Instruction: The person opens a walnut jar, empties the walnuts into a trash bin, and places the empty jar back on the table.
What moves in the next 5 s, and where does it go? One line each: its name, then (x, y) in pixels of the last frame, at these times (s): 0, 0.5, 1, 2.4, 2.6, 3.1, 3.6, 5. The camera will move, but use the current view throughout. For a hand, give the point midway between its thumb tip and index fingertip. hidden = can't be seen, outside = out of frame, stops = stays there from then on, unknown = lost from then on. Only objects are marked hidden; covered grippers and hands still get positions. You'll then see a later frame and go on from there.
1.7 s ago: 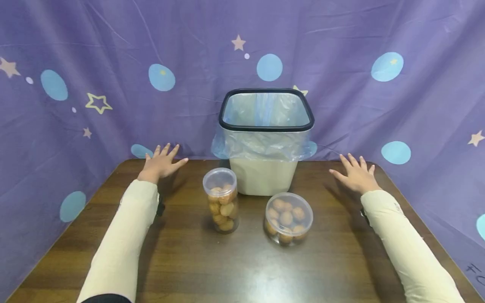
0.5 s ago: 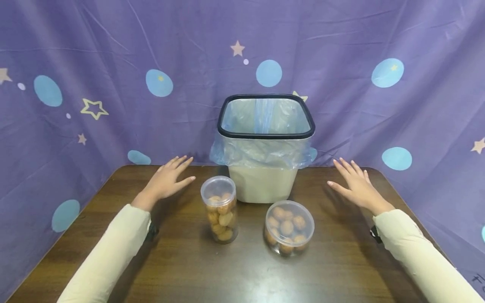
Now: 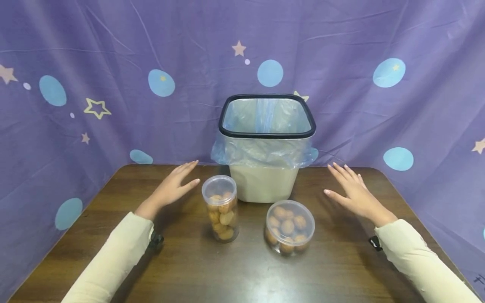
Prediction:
left hand: (193, 171) (193, 174) (189, 181) (204, 203) (206, 203) (209, 205) (212, 208) (219, 214)

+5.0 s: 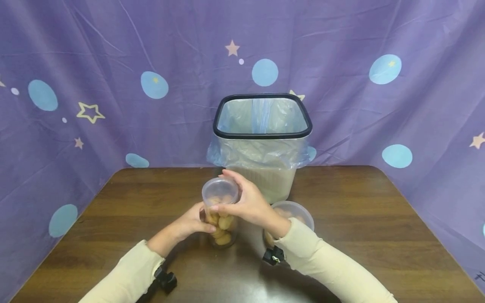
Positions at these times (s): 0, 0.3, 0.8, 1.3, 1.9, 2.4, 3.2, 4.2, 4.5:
tall clear plastic jar of walnuts: (221, 215) (223, 213) (229, 211) (238, 210) (244, 208) (247, 206) (252, 205) (256, 206) (257, 208)
small clear plastic jar lid: (221, 192) (226, 190) (244, 189) (264, 188) (274, 188) (280, 187) (286, 189) (292, 187) (292, 188)
left hand: (216, 217) (218, 214) (224, 212) (234, 208) (242, 206) (247, 202) (253, 202) stops
right hand: (212, 188) (220, 186) (238, 185) (258, 184) (271, 185) (272, 185) (279, 186) (285, 185) (286, 186)

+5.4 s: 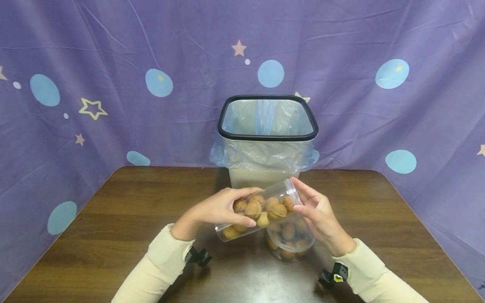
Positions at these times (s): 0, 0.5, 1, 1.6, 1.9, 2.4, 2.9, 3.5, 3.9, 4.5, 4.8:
small clear plastic jar lid: (294, 195) (295, 199) (295, 201) (292, 200) (292, 201) (290, 199) (291, 200) (293, 202) (292, 205) (287, 198) (286, 197)

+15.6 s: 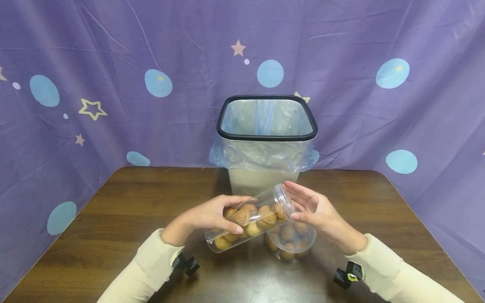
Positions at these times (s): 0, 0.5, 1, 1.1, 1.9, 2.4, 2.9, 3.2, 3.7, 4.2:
tall clear plastic jar of walnuts: (246, 219) (246, 219) (246, 218) (246, 218) (247, 218) (246, 218) (243, 218) (240, 215) (237, 213) (235, 210)
small clear plastic jar lid: (283, 201) (284, 202) (284, 202) (284, 201) (283, 202) (287, 198) (290, 196) (296, 194) (299, 196) (295, 203)
left hand: (245, 215) (245, 215) (245, 215) (245, 215) (245, 216) (244, 214) (240, 213) (236, 211) (233, 208) (230, 205)
right hand: (284, 199) (283, 200) (287, 194) (286, 196) (284, 201) (286, 198) (289, 195) (294, 194) (298, 195) (294, 202)

